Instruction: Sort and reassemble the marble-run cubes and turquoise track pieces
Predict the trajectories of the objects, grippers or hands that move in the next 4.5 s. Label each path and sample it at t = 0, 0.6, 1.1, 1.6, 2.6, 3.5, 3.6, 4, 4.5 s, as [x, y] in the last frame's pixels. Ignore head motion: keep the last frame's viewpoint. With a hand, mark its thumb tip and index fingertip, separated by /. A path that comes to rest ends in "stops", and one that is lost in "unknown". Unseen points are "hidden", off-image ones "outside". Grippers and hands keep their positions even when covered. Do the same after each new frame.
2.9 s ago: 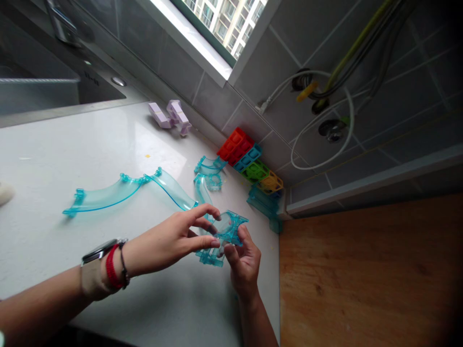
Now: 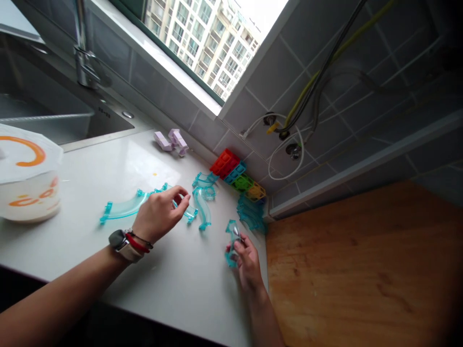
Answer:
curved turquoise track piece: [234, 243] [234, 218] [237, 220] [237, 221] [236, 222] [238, 222] [238, 222] [247, 221] [225, 232]
curved turquoise track piece: [124, 209] [124, 209] [141, 198] [134, 219] [141, 215] [143, 223] [142, 222] [156, 232] [181, 223]
long straight turquoise track piece: [184, 210] [184, 210] [184, 210] [175, 209] [180, 213] stops
left hand: [192, 198]/[189, 200] [195, 213]/[192, 209] [140, 209]/[134, 191] [123, 240]/[152, 214] [140, 230]/[147, 217] [115, 239]/[155, 214] [115, 245]/[155, 214] [176, 230]/[184, 211] [190, 218]/[203, 202]
right hand: [235, 241]/[234, 234] [232, 213]/[221, 223] [233, 213]/[221, 225] [234, 213]/[220, 224] [233, 214]/[218, 224] [233, 215]/[219, 225] [234, 214]/[220, 225] [241, 216]/[229, 223] [216, 236]/[210, 240]

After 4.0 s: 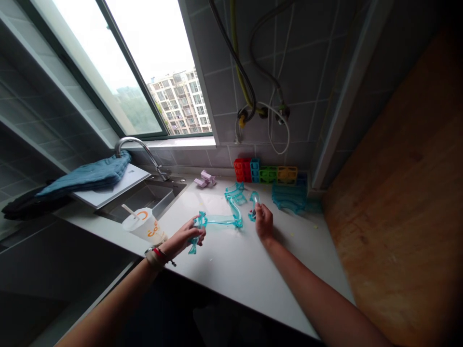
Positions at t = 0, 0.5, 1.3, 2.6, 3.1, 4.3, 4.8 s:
curved turquoise track piece: [255, 205] [229, 221] [219, 229] [218, 230] [211, 231] [213, 238] [217, 228]
curved turquoise track piece: [197, 234] [207, 224] [209, 230] [204, 231] [201, 232] [195, 234] [209, 233]
left hand: [203, 229]/[211, 217] [207, 219]/[221, 207] [212, 227]/[222, 219] [202, 218]/[209, 218] [201, 219]/[206, 219] [192, 218]/[199, 218] [195, 223]/[203, 220]
right hand: [258, 204]/[255, 214] [230, 225]/[231, 230] [216, 245]/[218, 232] [217, 247]/[222, 230] [210, 248]/[215, 229] [212, 260]/[213, 236] [229, 236]/[230, 229]

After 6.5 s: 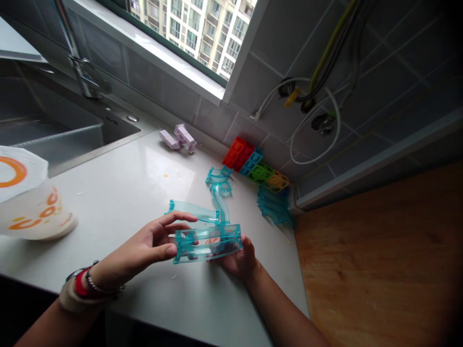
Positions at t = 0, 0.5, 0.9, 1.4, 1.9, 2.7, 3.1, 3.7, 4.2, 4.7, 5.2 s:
curved turquoise track piece: [210, 237] [210, 236] [208, 231] [207, 225] [208, 226] [196, 230] [211, 245] [272, 228] [271, 221] [270, 219] [276, 223]
curved turquoise track piece: [208, 249] [208, 249] [206, 242] [203, 235] [204, 235] [194, 242] [204, 258] [271, 235] [270, 227] [270, 226] [274, 230]
left hand: [178, 244]/[195, 220] [180, 242]/[192, 214] [181, 230]/[189, 214] [179, 218]/[189, 208] [183, 221]/[189, 212] [200, 247]/[201, 228] [209, 239]/[217, 232] [210, 248]/[215, 240] [203, 247]/[208, 228] [205, 251]/[210, 235] [206, 251]/[211, 234]
right hand: [245, 233]/[215, 242] [242, 231]/[215, 235] [239, 229]/[215, 231] [239, 229]/[214, 233] [239, 229]/[215, 232] [228, 243]/[210, 237] [207, 252]/[205, 252] [275, 228]/[271, 230] [276, 223]/[273, 223] [275, 220]/[273, 215] [232, 218]/[229, 227]

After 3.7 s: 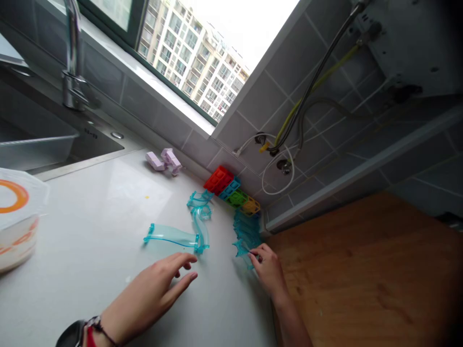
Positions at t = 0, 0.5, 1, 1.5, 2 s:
curved turquoise track piece: [245, 251] [245, 243] [244, 241] [249, 245] [249, 245]
curved turquoise track piece: [245, 257] [244, 249] [244, 248] [248, 251] [248, 251]
left hand: [194, 271]/[197, 263] [186, 271]/[190, 252] [188, 275]/[192, 259] [189, 275]/[193, 258] [190, 250]/[194, 235]
right hand: [249, 250]/[246, 252] [250, 245]/[246, 245] [249, 242]/[248, 237] [213, 241]/[209, 250] [208, 243]/[205, 253]

